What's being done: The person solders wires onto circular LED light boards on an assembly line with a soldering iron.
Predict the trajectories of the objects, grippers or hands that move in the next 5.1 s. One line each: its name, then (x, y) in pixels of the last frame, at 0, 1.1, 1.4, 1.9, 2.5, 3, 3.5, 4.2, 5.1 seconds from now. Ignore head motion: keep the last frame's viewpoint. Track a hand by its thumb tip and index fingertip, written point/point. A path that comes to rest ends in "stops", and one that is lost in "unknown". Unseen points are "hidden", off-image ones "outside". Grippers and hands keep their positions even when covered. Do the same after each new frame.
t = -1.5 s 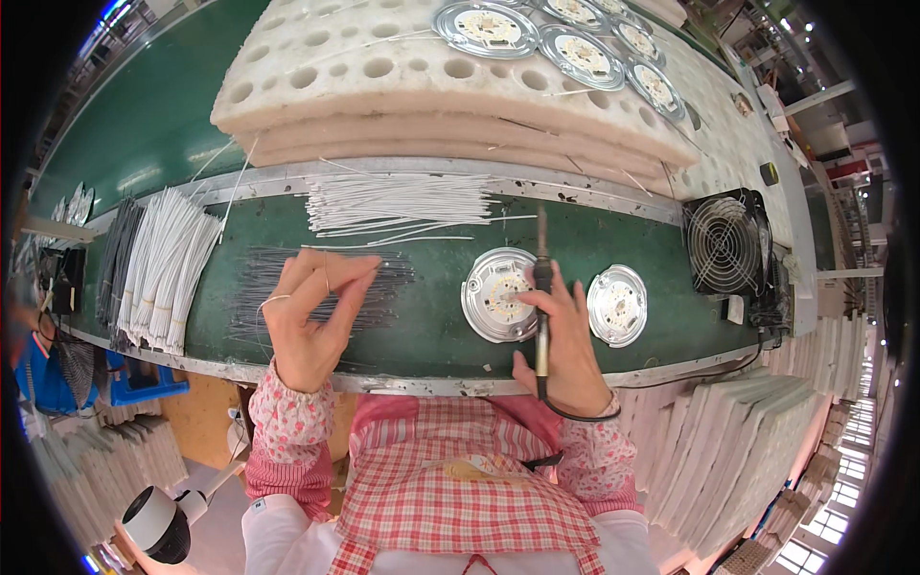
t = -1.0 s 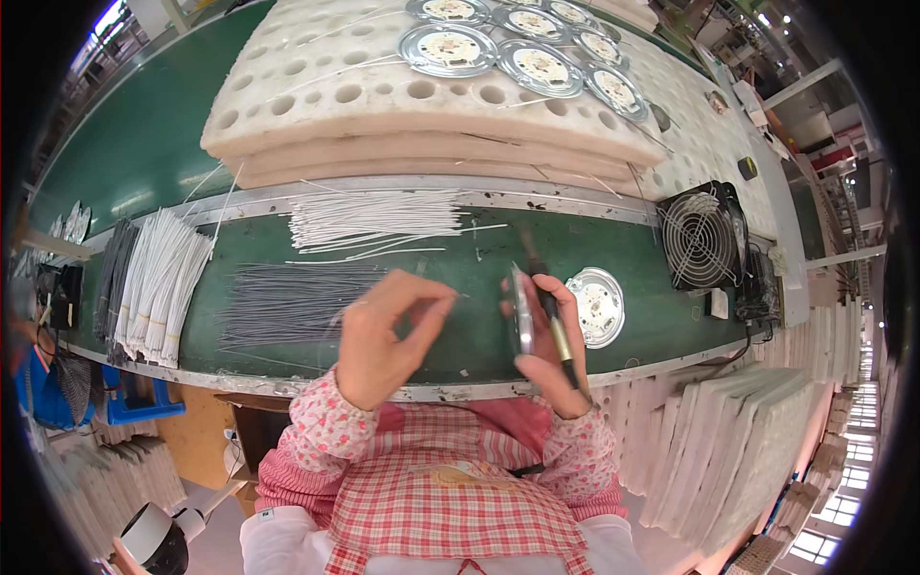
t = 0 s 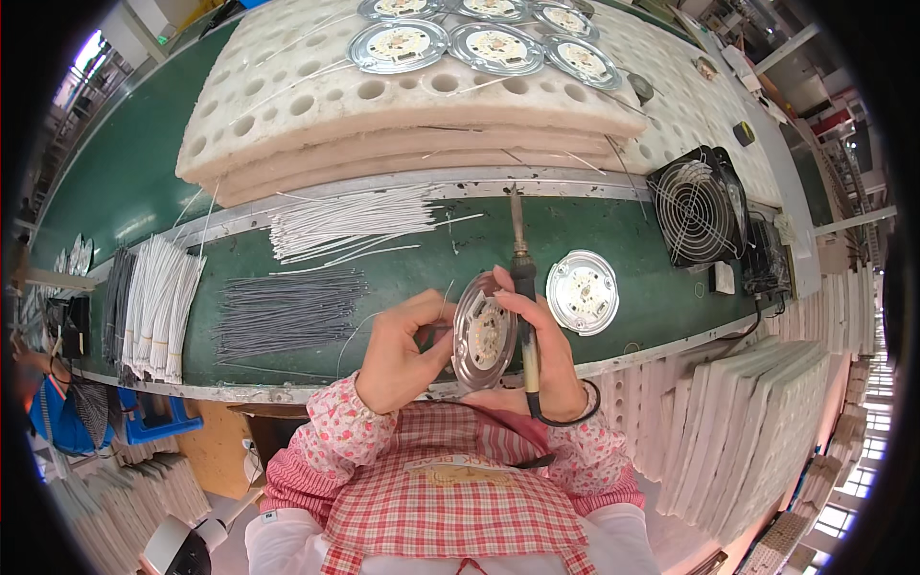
soldering iron: (523, 280) (524, 322) (561, 337) (546, 346) (552, 342) (553, 344) (556, 339) (530, 295) (539, 310)
round LED board: (484, 332) (479, 305) (479, 305) (479, 305) (479, 305) (479, 305) (479, 305) (491, 311) (504, 332)
thin solder wire: (368, 319) (376, 349) (359, 315) (377, 315) (385, 311) (388, 310) (379, 337) hidden (339, 310)
gray wire: (431, 328) (485, 366) hidden hidden hidden hidden hidden hidden hidden
white wire: (428, 226) (428, 226) (428, 226) (428, 226) (428, 226) (428, 226) (428, 226) (428, 226) (394, 317)
left hand: (457, 335)/(464, 321) (459, 374)/(446, 363) (441, 323)/(429, 329) (453, 332)/(434, 343) (462, 326)/(450, 330) (466, 324)/(457, 323) (449, 330)/(473, 305) (456, 306)/(474, 276) (433, 318)/(426, 308)
right hand: (466, 396)/(498, 296) (505, 366)/(512, 355) (553, 346)/(557, 329) (535, 347)/(534, 334) (544, 346)/(540, 334) (541, 344)/(539, 332) (547, 342)/(542, 330) (482, 361)/(521, 291) (503, 363)/(534, 319)

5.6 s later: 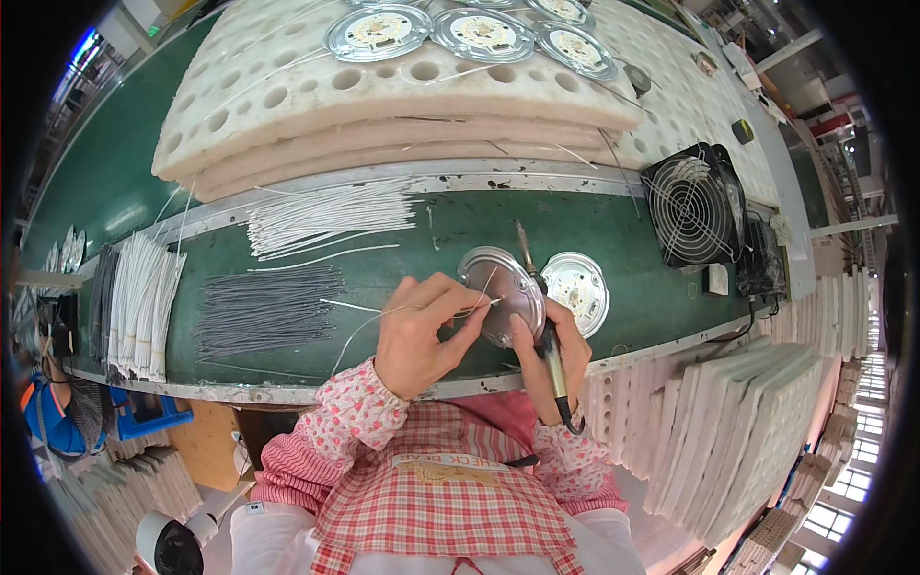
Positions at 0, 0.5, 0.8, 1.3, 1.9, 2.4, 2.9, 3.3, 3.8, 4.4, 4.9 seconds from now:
soldering iron: (540, 299) (504, 304) (509, 261) (511, 264) (531, 342) (523, 360) (529, 358) (543, 356) (485, 298) (500, 363) (495, 360)
round LED board: (502, 296) (489, 317) (477, 311) (465, 312) (466, 317) (466, 317) (466, 317) (466, 317) (437, 305) stops
thin solder wire: (381, 315) (376, 305) (377, 289) (362, 306) (358, 296) (370, 296) (363, 312) (366, 349) (348, 303) (359, 304) (360, 305)
gray wire: (486, 283) hidden hidden hidden (458, 241) stops
white wire: (377, 310) (373, 311) (364, 311) (356, 310) (344, 304) (349, 305) (348, 305) (349, 305) (326, 295) stops
left hand: (479, 316)/(483, 305) (464, 320)/(470, 305) (449, 316)/(458, 301) (464, 319)/(450, 307) (439, 324)/(429, 339) (449, 336)/(442, 335) (441, 330)/(452, 313) (424, 337)/(460, 306) (422, 320)/(422, 310) (426, 335)/(411, 343) (428, 330)/(422, 327)
right hand: (516, 320)/(530, 297) (463, 360)/(495, 313) (456, 370)/(506, 254) (434, 360)/(505, 263) (509, 359)/(523, 327) (522, 366)/(513, 352) (527, 359)/(517, 347) (535, 357)/(530, 337) (457, 341)/(474, 294) (496, 370)/(492, 358) (494, 369)/(489, 356)

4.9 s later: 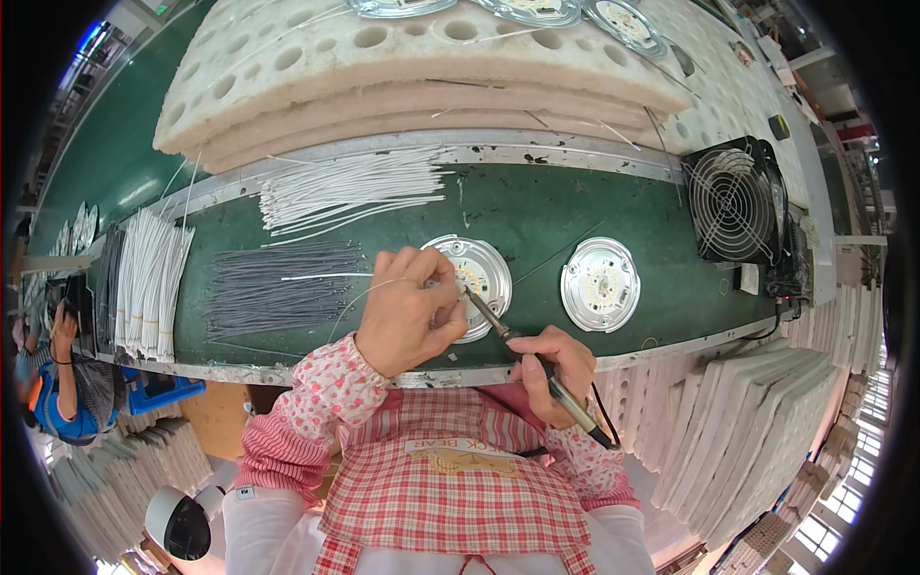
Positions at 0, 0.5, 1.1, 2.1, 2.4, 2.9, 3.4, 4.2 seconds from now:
soldering iron: (523, 348) (524, 351) (524, 351) (555, 267) (628, 264) (637, 297) (587, 262) (550, 249)
round LED board: (463, 287) (463, 287) (463, 287) (494, 283) (463, 136) outside outside outside
round LED board: (599, 285) (599, 285) (599, 285) (599, 285) (599, 285) (594, 298) (534, 285) (509, 266)
thin solder wire: (379, 283) (361, 293) (364, 275) (333, 280) hidden hidden hidden (263, 366)
white wire: (345, 275) (338, 276) (337, 275) (323, 287) hidden hidden hidden hidden
left hand: (453, 312)/(446, 309) (439, 300)/(438, 290) (444, 298)/(445, 292) (447, 258)/(454, 237) (386, 119)/(397, 91) outside (207, 36)/(225, 67) (307, 362)/(314, 350)
right hand: (521, 357)/(516, 343) (523, 359)/(514, 346) (521, 362)/(513, 350) (486, 327)/(554, 241) (516, 326)/(637, 243) (576, 311)/(640, 281) (536, 308)/(589, 257) (495, 301)/(554, 239)

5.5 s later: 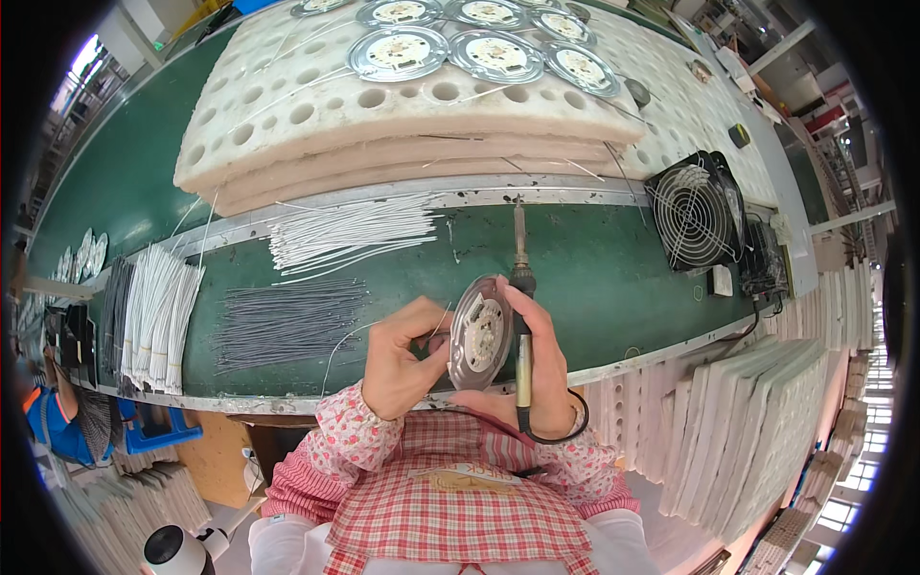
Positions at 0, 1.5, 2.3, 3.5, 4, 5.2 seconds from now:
soldering iron: (522, 285) (528, 320) (543, 349) (549, 336) (554, 343) (560, 310)
round LED board: (480, 333) (476, 321) (476, 321) (476, 321) (476, 321) (521, 311)
thin solder wire: (365, 326) (360, 347) (370, 319) (375, 302) (363, 330) hidden
left hand: (456, 339)/(464, 324) (446, 370)/(429, 368) (451, 341)/(437, 346) (459, 314)/(448, 322) (444, 345)/(464, 320) (417, 240)/(418, 229)
right hand: (454, 398)/(510, 288) (508, 368)/(514, 348) (538, 350)/(533, 340) (545, 332)/(538, 329) (545, 336)/(538, 333) (538, 345)/(546, 322)

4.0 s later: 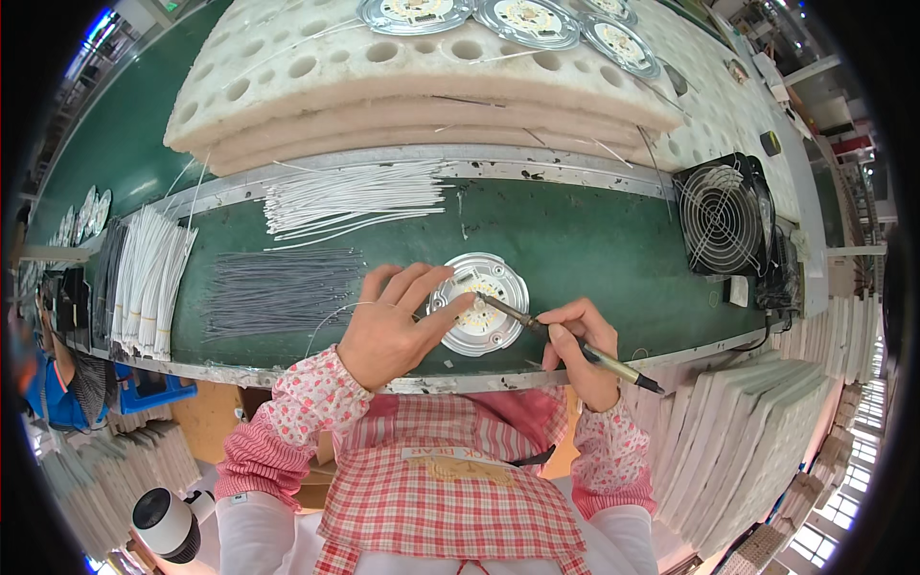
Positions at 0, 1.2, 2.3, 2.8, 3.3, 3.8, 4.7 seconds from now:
soldering iron: (561, 335) (570, 301) (545, 253) (547, 265) (553, 276) (559, 360) (558, 355)
round LED board: (479, 303) (529, 296) (506, 302) (502, 289) (496, 298) stops
thin solder wire: (356, 303) hidden (398, 270) (395, 276) (392, 282) stops
gray wire: hidden hidden (498, 194) (499, 202) (547, 232) (591, 262) (591, 262)
white wire: hidden (397, 215) (370, 307) (357, 308) (353, 303) (366, 305) (367, 304)
left hand: (442, 325)/(466, 300) (421, 210)/(422, 198) (470, 305)/(480, 290) (489, 293)/(475, 287) (484, 288)/(470, 266) (471, 317)/(465, 316) (476, 316)/(466, 316)
right hand: (552, 327)/(545, 321) (543, 335)/(554, 311) (480, 362)/(532, 247) (463, 331)/(541, 247) (492, 326)/(546, 263) (557, 367)/(553, 346) (556, 362)/(544, 347)

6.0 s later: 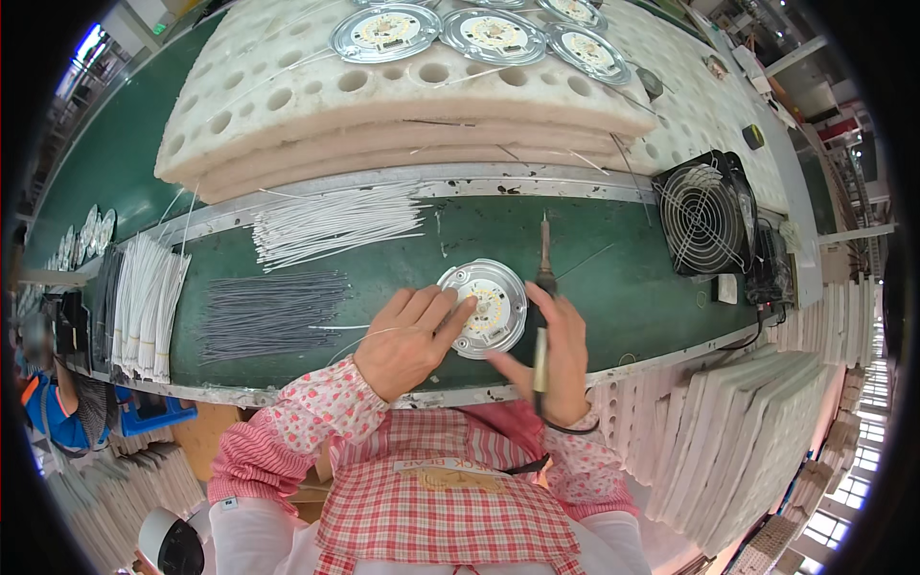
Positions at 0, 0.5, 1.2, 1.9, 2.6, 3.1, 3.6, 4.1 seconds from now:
soldering iron: (545, 290) (557, 293) (556, 304) (562, 291) (564, 311) (566, 323) (511, 300) (615, 257)
round LED board: (482, 308) (487, 314) (273, 9) (299, 8) stops
thin solder wire: (374, 333) (381, 267) hidden hidden hidden hidden hidden (455, 254)
white wire: (348, 326) hidden hidden hidden hidden (340, 49) hidden hidden
stack of round LED boards: hidden hidden hidden (102, 241) (108, 225) (113, 223) (51, 226) (554, 272)
left hand: (444, 334)/(473, 302) (481, 300)/(476, 283) (297, 5)/(271, 18) (112, 168)/(117, 180) (106, 219)/(99, 237) (110, 223)/(103, 240) (62, 258)/(54, 273) (547, 271)/(528, 266)
right hand: (503, 342)/(529, 296) (467, 370)/(548, 289) (496, 341)/(569, 289) (512, 327)/(572, 285) (538, 330)/(572, 295) (536, 338)/(567, 304) (466, 332)/(503, 285) (582, 281)/(619, 246)

